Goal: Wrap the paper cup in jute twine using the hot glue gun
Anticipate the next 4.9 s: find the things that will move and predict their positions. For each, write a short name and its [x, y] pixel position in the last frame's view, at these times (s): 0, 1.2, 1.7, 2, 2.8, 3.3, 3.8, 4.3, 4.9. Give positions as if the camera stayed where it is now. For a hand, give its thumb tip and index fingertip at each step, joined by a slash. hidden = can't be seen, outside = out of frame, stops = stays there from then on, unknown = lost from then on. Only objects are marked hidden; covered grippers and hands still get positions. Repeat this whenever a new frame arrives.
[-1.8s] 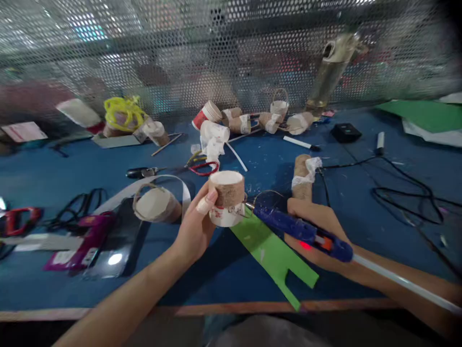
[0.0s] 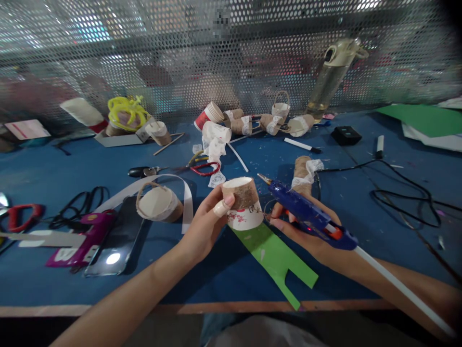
twine-wrapped paper cup: [242, 203] [238, 201] [241, 206] [243, 208] [248, 214] [253, 219] stops
blue hot glue gun: [310, 215] [317, 203] [314, 198] [310, 199] [305, 201] [306, 205] [304, 212] [304, 213] [301, 215]
left hand: [235, 193]/[241, 186] [238, 195]/[232, 183] [239, 199]/[239, 188] [239, 197]/[243, 188] [241, 202]/[250, 193] [242, 207]/[253, 200] [250, 214]/[256, 198] [248, 209]/[250, 193] [249, 210]/[256, 197]
right hand: [272, 225]/[285, 222] [279, 213]/[292, 214] [277, 206]/[292, 211] [275, 207]/[290, 210] [272, 210]/[286, 211] [274, 214]/[288, 213] [271, 223]/[279, 217] stops

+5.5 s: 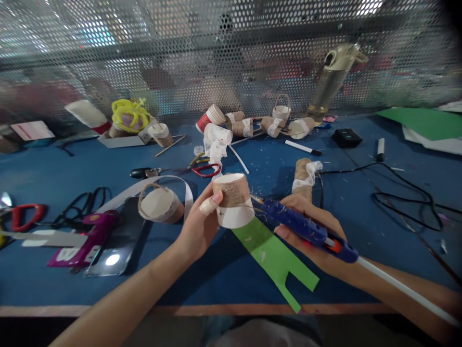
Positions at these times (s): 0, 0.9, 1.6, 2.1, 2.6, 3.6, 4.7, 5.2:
twine-wrapped paper cup: [233, 200] [231, 198] [230, 200] [231, 199] [231, 199] [237, 203] [240, 207] [245, 211]
blue hot glue gun: [307, 228] [305, 235] [304, 237] [306, 236] [305, 232] hidden [315, 202] [310, 202]
left hand: [222, 190]/[235, 178] [222, 192]/[231, 178] [223, 194]/[233, 179] [218, 189]/[233, 180] [216, 186]/[232, 179] [226, 190]/[240, 184] [236, 193]/[241, 194] [238, 194]/[248, 194]
right hand: [278, 231]/[287, 229] [284, 233]/[303, 239] stops

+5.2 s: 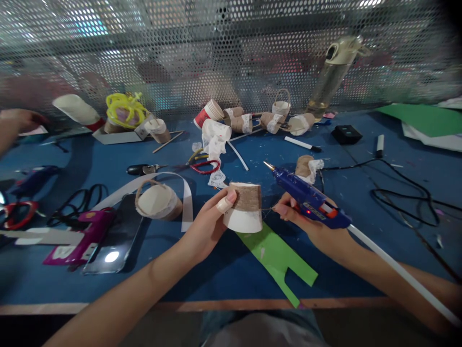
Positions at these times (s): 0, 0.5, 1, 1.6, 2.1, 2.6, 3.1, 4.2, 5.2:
twine-wrapped paper cup: [244, 207] [248, 210] [251, 215] [235, 203] [216, 203] [226, 195] stops
blue hot glue gun: [310, 199] [307, 200] [304, 205] [299, 200] [301, 191] [318, 213] [308, 229] [308, 239] [306, 233]
roll of jute twine: [304, 173] [304, 173] [304, 173] [304, 176] [299, 187] stops
left hand: [237, 190]/[247, 191] [240, 192]/[250, 193] [240, 196]/[259, 197] [224, 190]/[238, 187] [190, 192]/[225, 175] [211, 179]/[231, 174] [214, 180]/[233, 174] [217, 188]/[230, 175] [213, 186]/[228, 175]
right hand: [275, 206]/[288, 208] [274, 208]/[284, 208] [273, 213]/[283, 214] [274, 208]/[280, 202] [288, 198]/[285, 187] [282, 214]/[294, 215] [284, 226]/[299, 236] [287, 229]/[305, 236] [289, 225]/[305, 233]

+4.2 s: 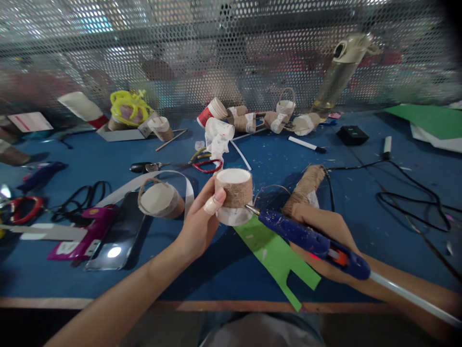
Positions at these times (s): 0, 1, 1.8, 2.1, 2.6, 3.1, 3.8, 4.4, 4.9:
twine-wrapped paper cup: [234, 197] [231, 196] [232, 196] [232, 196] [232, 197] [236, 197] [252, 205] stops
blue hot glue gun: [312, 242] [309, 236] [308, 236] [307, 235] [307, 237] [322, 231] [304, 224] [308, 223] [313, 218]
left hand: [220, 188]/[233, 174] [216, 185]/[231, 175] [215, 182]/[231, 177] [215, 182]/[233, 176] [217, 180]/[232, 178] [221, 182]/[236, 179] [251, 197]/[248, 188] [249, 197]/[244, 186] [254, 200]/[245, 189]
right hand: [290, 231]/[309, 239] [292, 227]/[309, 236] [292, 229]/[309, 236] [291, 227]/[309, 236] [292, 230]/[309, 237] [293, 226]/[306, 232] [272, 222]/[278, 216] [276, 221]/[278, 215] [278, 217]/[283, 213]

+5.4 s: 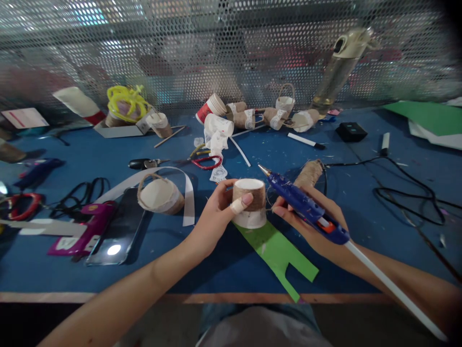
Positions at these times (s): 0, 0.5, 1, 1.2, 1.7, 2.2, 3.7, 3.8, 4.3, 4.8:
twine-wrapped paper cup: [249, 203] [252, 205] [254, 207] [252, 206] [254, 208] [252, 209] [234, 194] stops
blue hot glue gun: [307, 207] [304, 205] [301, 206] [302, 205] [301, 208] [296, 218] [306, 235] [306, 235] [304, 228] [305, 231]
left hand: [252, 195]/[245, 186] [251, 193]/[246, 188] [251, 195]/[249, 190] [248, 193]/[249, 190] [249, 195]/[251, 192] [255, 200]/[255, 188] [223, 181]/[236, 176] [222, 182]/[235, 176] [218, 178]/[231, 173] [220, 178]/[233, 174]
right hand: [274, 212]/[283, 208] [275, 211]/[282, 206] [273, 209]/[283, 208] [274, 208]/[283, 207] [276, 210]/[283, 208] [269, 217]/[277, 211] [286, 228]/[303, 231] [287, 228]/[304, 230] [287, 221]/[306, 227] [288, 229]/[305, 229]

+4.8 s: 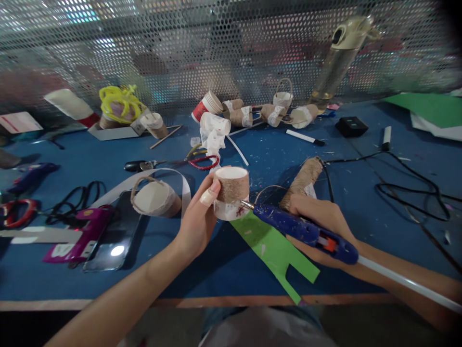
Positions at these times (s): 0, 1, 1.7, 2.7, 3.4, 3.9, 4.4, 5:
twine-wrapped paper cup: [231, 193] [229, 194] [229, 194] [238, 198] [237, 199] [239, 202] [244, 204] [248, 207]
blue hot glue gun: [305, 231] [303, 229] [303, 228] [304, 204] [321, 205] [315, 195] [313, 196] [310, 198]
left hand: [216, 179]/[230, 174] [216, 176]/[227, 175] [215, 177]/[223, 176] [228, 182]/[240, 179] [237, 186]/[237, 180] [238, 187]/[237, 185] [237, 187]/[243, 190] [239, 189]/[250, 190]
right hand: [287, 229]/[305, 229] [286, 228]/[304, 230] [287, 229]/[305, 231] [271, 225]/[273, 199] [277, 215]/[290, 211] [279, 205]/[291, 206] [278, 204]/[290, 207] [275, 209]/[286, 207]

